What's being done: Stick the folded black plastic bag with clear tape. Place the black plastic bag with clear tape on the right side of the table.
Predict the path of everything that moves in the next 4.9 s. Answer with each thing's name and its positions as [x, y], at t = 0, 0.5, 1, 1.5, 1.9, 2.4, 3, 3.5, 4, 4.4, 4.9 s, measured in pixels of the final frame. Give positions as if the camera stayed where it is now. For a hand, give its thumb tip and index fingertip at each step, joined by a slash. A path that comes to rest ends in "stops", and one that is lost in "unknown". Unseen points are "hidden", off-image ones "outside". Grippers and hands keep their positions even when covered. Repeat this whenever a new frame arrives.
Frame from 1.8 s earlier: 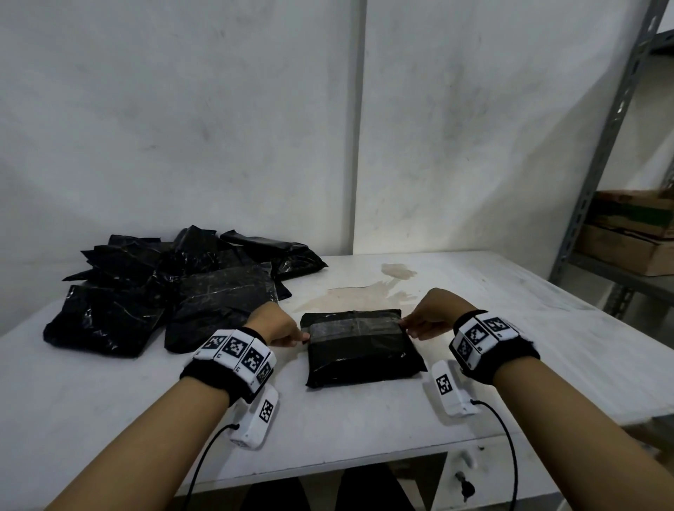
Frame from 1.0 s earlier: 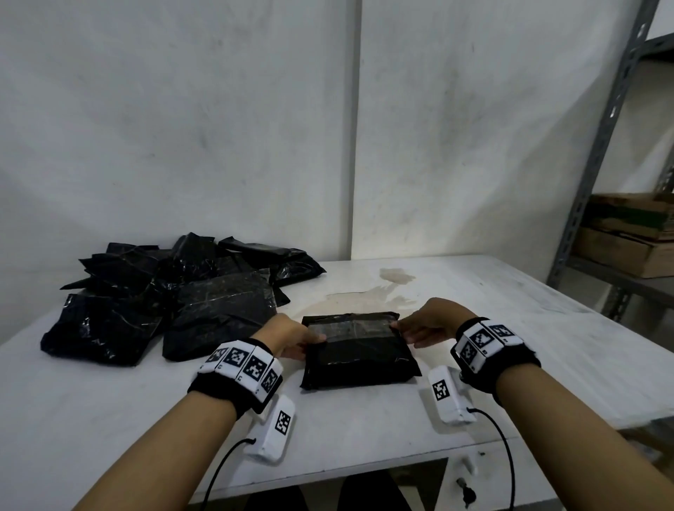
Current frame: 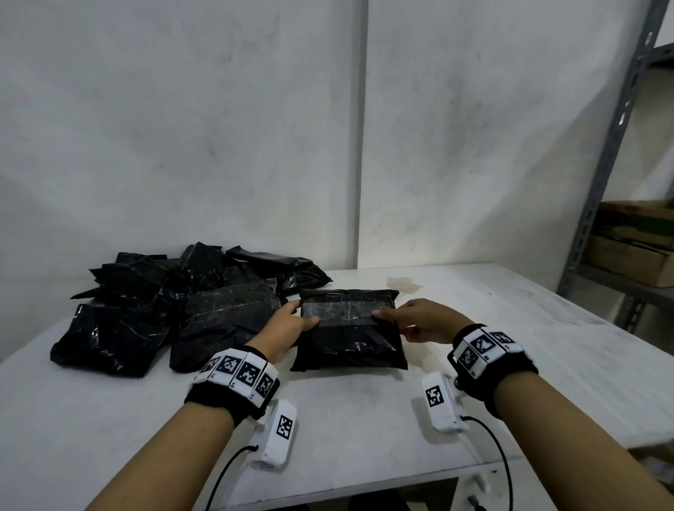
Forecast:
small taped black plastic bag: [350, 330] [342, 322] [341, 310] [344, 295] [352, 296] [363, 286] [363, 276] [355, 267] [361, 269] stops
glossy black plastic bag: [223, 321] [223, 321] [223, 321] [223, 321] [223, 321] [223, 321] [223, 321] [223, 321] [245, 321] [237, 328] [261, 335]
left hand: [317, 322]/[317, 310] [312, 301]/[326, 308] [319, 278]/[328, 295] [325, 261]/[327, 282] [335, 265]/[334, 287] [350, 267]/[348, 281] [339, 293]/[324, 281] [340, 286]/[330, 279] [241, 276]/[239, 286] [231, 302]/[200, 315] [224, 312]/[210, 323]
right hand: [374, 315]/[393, 321] [364, 310]/[366, 314] [352, 282]/[352, 304] [349, 267]/[348, 288] [354, 273]/[357, 291] [375, 276]/[374, 291] [373, 257]/[390, 274] [343, 268]/[354, 257] [269, 282]/[282, 292] [259, 284]/[276, 292] [292, 288]/[287, 271]

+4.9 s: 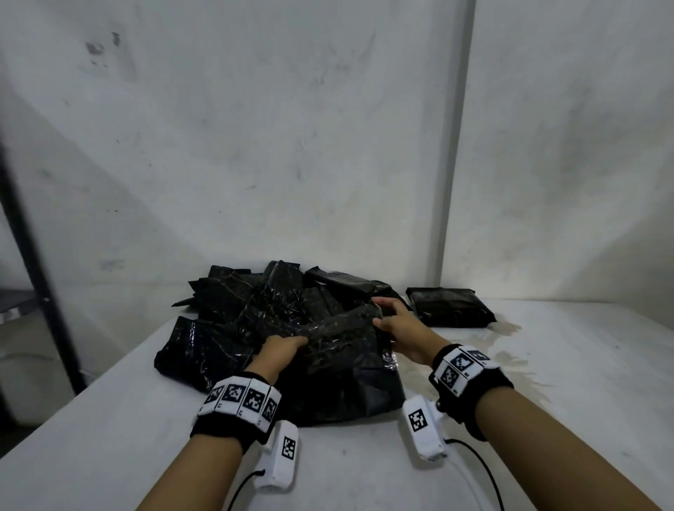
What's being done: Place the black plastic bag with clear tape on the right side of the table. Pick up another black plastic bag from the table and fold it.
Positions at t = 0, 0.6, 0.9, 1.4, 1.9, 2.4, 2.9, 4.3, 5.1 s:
glossy black plastic bag: [339, 367] [360, 341] [361, 304] [368, 328] [387, 307] [408, 339] [423, 385] [415, 379] [415, 382]
left hand: [305, 339]/[290, 347] [323, 355]/[336, 323] [327, 321]/[326, 300] [332, 302]/[342, 306] [355, 270]/[389, 283] [393, 304]/[382, 308] [396, 348]/[397, 349] [366, 319]/[372, 325] [365, 325]/[360, 323]
right hand: [376, 322]/[371, 302] [412, 324]/[396, 309] [414, 318]/[400, 310] [405, 341]/[413, 345] [387, 273]/[383, 282] [437, 291]/[423, 304] [451, 347]/[447, 345] [462, 327]/[454, 326] [467, 331]/[463, 331]

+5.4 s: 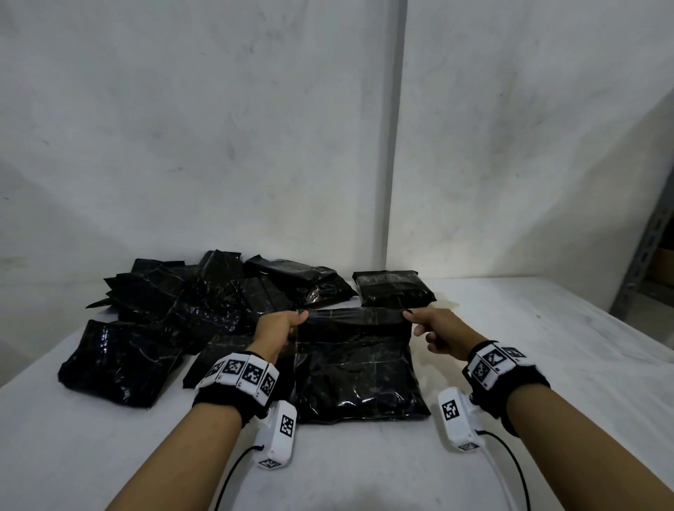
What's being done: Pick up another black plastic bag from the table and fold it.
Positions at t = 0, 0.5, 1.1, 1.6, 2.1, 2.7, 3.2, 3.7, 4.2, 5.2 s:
glossy black plastic bag: [356, 367] [355, 364] [357, 369] [358, 374] [358, 378] [358, 380] [356, 382] [363, 384] [364, 384] [358, 389]
left hand: [306, 313]/[304, 318] [307, 310]/[309, 318] [310, 321]/[312, 327] [309, 344]/[313, 341] [307, 354]/[312, 350] [308, 365]/[295, 351] [309, 348]/[285, 351] [370, 396]/[365, 361] [375, 402]/[369, 364] [308, 366]/[314, 360]
right hand: [406, 313]/[406, 319] [403, 315]/[397, 313] [401, 319]/[396, 322] [404, 337]/[397, 328] [401, 353]/[402, 342] [404, 360]/[407, 352] [406, 367]/[395, 360] [406, 364]/[403, 360] [409, 351]/[412, 345] [383, 376]/[379, 367]

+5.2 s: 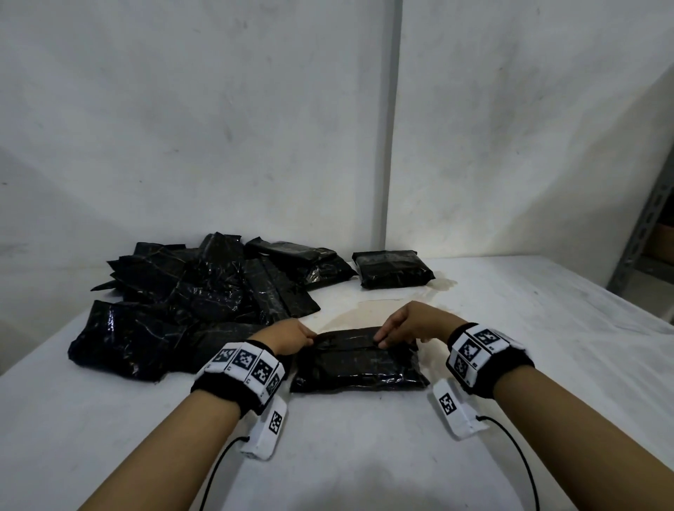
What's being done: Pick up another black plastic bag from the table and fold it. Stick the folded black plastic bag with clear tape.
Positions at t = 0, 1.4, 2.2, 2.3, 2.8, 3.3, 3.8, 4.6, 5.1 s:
glossy black plastic bag: [358, 361] [405, 385] [418, 383] [419, 382] [420, 382] [421, 383] [422, 383] [435, 392] [433, 391]
left hand: [309, 341]/[316, 336] [395, 388]/[415, 362] [407, 386]/[426, 360] [408, 387]/[427, 360] [411, 388]/[427, 360] [412, 387]/[428, 360] [414, 387]/[428, 359] [419, 397]/[438, 371] [418, 398]/[436, 373]
right hand: [382, 348]/[378, 340] [514, 336]/[506, 334] [501, 349]/[492, 325] [502, 348]/[494, 330] [498, 343]/[485, 338] [495, 342]/[480, 334] [496, 342]/[487, 338] [530, 377]/[514, 366] [499, 354]/[477, 332]

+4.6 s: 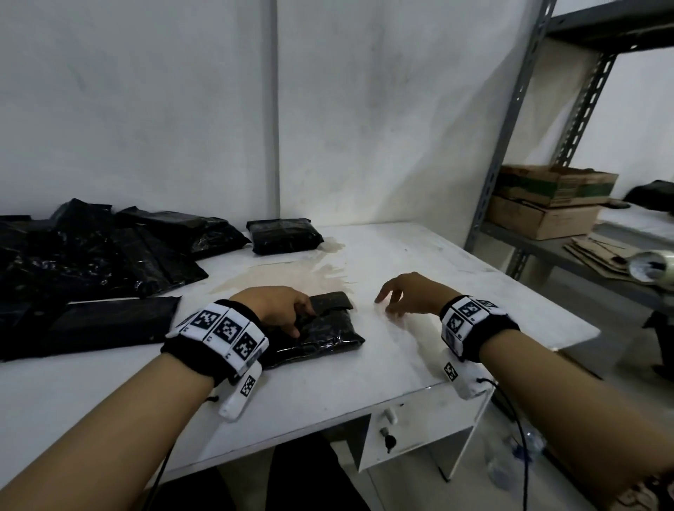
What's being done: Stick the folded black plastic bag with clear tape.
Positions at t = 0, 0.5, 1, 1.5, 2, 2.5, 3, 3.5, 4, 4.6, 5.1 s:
right hand: [389, 311]/[379, 304] [370, 298]/[355, 283] [369, 292]/[359, 285] [368, 287]/[360, 284] [364, 284]/[360, 285] [367, 282]/[362, 285] [366, 277]/[358, 283] [363, 282]/[358, 281] [371, 277]/[360, 284] stops

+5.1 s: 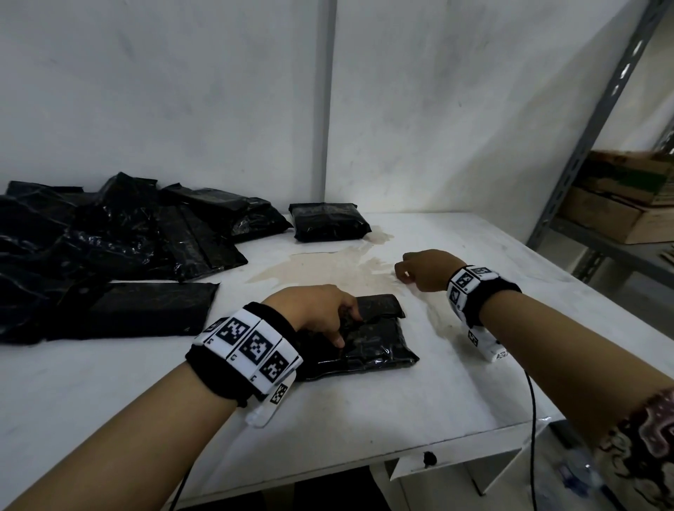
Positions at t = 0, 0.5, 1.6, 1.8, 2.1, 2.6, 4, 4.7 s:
right hand: [422, 277]/[409, 281] [414, 284]/[411, 284] [411, 280]/[405, 273] [415, 286]/[410, 283] [412, 284]/[411, 282] [411, 296]/[417, 287] [404, 279]/[427, 286] [421, 289]/[425, 290]

